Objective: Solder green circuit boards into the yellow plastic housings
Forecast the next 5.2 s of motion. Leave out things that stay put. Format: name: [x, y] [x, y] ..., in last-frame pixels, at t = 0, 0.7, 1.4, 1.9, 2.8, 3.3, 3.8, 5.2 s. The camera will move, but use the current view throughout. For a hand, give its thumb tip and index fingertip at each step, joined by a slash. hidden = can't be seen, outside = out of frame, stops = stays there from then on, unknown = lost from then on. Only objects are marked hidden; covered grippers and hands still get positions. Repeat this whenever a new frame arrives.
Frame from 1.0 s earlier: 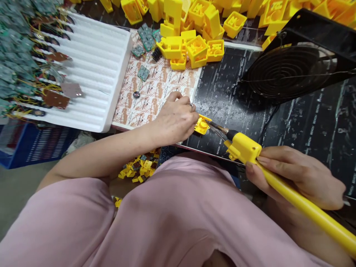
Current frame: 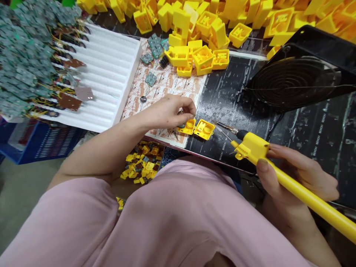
yellow soldering gun: [254, 148] [235, 148] [252, 147] [265, 146] [290, 128] [218, 119] [238, 116] [250, 130]
yellow plastic housing: [204, 130] [204, 130] [204, 130] [198, 133] hidden hidden hidden hidden
yellow plastic housing: hidden hidden hidden hidden [191, 108] [169, 119] [197, 135] [197, 135]
yellow plastic housing: hidden hidden hidden hidden [209, 140] [204, 141] [218, 134] [217, 128]
left hand: [189, 117]/[192, 118] [197, 122]/[195, 124] [197, 121]/[195, 123] [186, 141]/[191, 131] [197, 115]/[201, 106] [175, 127]/[173, 106] [178, 105]/[182, 96] [173, 126]/[176, 130]
right hand: [253, 156]/[272, 144] [232, 156]/[241, 161] unknown

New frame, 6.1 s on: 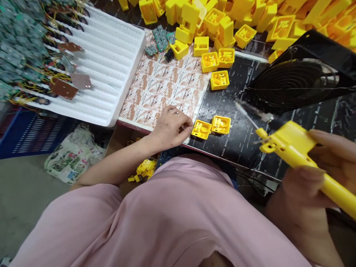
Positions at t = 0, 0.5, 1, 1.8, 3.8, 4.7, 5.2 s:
yellow soldering gun: [244, 146] [237, 156] [253, 154] [236, 147] [274, 114] [227, 109] [226, 112]
yellow plastic housing: [221, 125] [221, 125] [221, 125] [221, 125] [221, 125] [207, 125] [201, 129]
left hand: [191, 126]/[189, 129] [192, 128]/[191, 130] [192, 127]/[190, 130] [193, 124]/[192, 125] [189, 142]/[201, 130] [183, 110]/[180, 113] [178, 109]/[179, 108]

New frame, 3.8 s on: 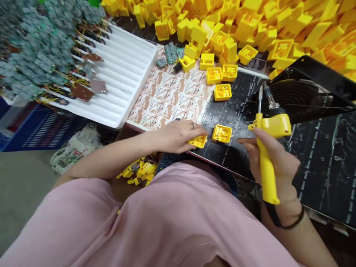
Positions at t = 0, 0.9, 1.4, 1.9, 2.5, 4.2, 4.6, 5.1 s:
yellow soldering gun: [271, 127] [228, 119] [227, 122] [228, 137] [231, 161] [247, 155] [235, 155] [249, 153]
yellow plastic housing: [222, 134] [208, 133] [203, 136] stops
left hand: [191, 148]/[203, 138] [186, 118]/[183, 120] [182, 117]/[183, 115] [193, 135]/[193, 135] [194, 135]/[191, 136] [195, 129]/[195, 132] stops
right hand: [242, 145]/[246, 134] [209, 143]/[212, 129] [204, 146]/[208, 132] unknown

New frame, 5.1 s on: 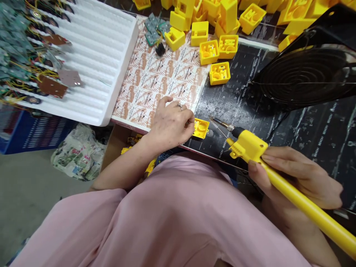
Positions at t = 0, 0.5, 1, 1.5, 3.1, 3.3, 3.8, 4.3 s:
yellow soldering gun: [250, 147] [303, 79] [229, 58] [238, 91] hidden [240, 141] [246, 140] [252, 140]
yellow plastic housing: [219, 73] [219, 73] [212, 92] [220, 116] [202, 123] stops
green circuit board with wires: hidden [181, 122] [174, 124] [174, 124] hidden hidden hidden hidden
small bunch of green circuit boards: [155, 29] [155, 29] [156, 28] [168, 73] [158, 79] stops
left hand: [190, 120]/[189, 122] [186, 115]/[189, 111] [166, 55]/[162, 56] [165, 76]/[168, 71] [193, 112]/[193, 116] [195, 112]/[193, 115] stops
right hand: [247, 160]/[260, 162] [246, 117]/[247, 107] [208, 99]/[212, 82] [217, 122]/[216, 107] unknown

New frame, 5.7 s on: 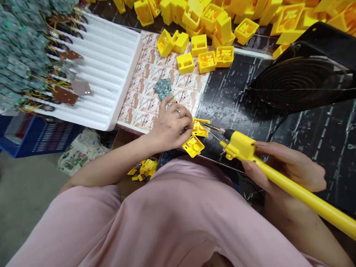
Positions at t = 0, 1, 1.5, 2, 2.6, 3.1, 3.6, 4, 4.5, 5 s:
yellow soldering gun: [242, 148] [256, 144] [259, 131] [275, 109] [200, 56] [231, 93] [229, 118] [228, 137] [230, 137] [248, 130]
yellow plastic housing: [185, 63] [185, 63] [187, 62] [190, 82] [189, 83] [199, 115] [200, 115] [200, 115] [200, 115] [197, 115]
left hand: [191, 126]/[188, 130] [194, 126]/[189, 130] [189, 70]/[192, 60] [178, 75]/[183, 78] [170, 106]/[169, 106] [184, 112]/[186, 114] [186, 115]/[187, 118] [186, 116]/[185, 118] [188, 116]/[185, 119] [187, 111]/[186, 114]
right hand: [237, 156]/[250, 145] [245, 157]/[264, 151] [248, 144]/[264, 134] [243, 129]/[238, 120] [184, 94]/[186, 78] [206, 128]/[207, 111] unknown

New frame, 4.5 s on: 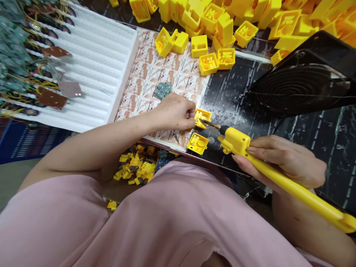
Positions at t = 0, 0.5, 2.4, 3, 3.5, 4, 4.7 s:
yellow soldering gun: [236, 142] [253, 136] hidden [227, 99] [244, 110] [270, 130] [261, 135]
yellow plastic housing: [197, 143] [197, 143] [197, 143] [197, 143] [187, 135] [146, 148] hidden
yellow plastic housing: [202, 118] [199, 119] [199, 119] [210, 122] [218, 129] hidden hidden
left hand: [189, 120]/[187, 122] [188, 115]/[187, 117] [193, 104]/[191, 104] [153, 96]/[154, 98] [176, 129]/[194, 104] [146, 169]/[152, 153] [147, 170]/[152, 160]
right hand: [234, 153]/[242, 158] [246, 147]/[279, 127] unknown

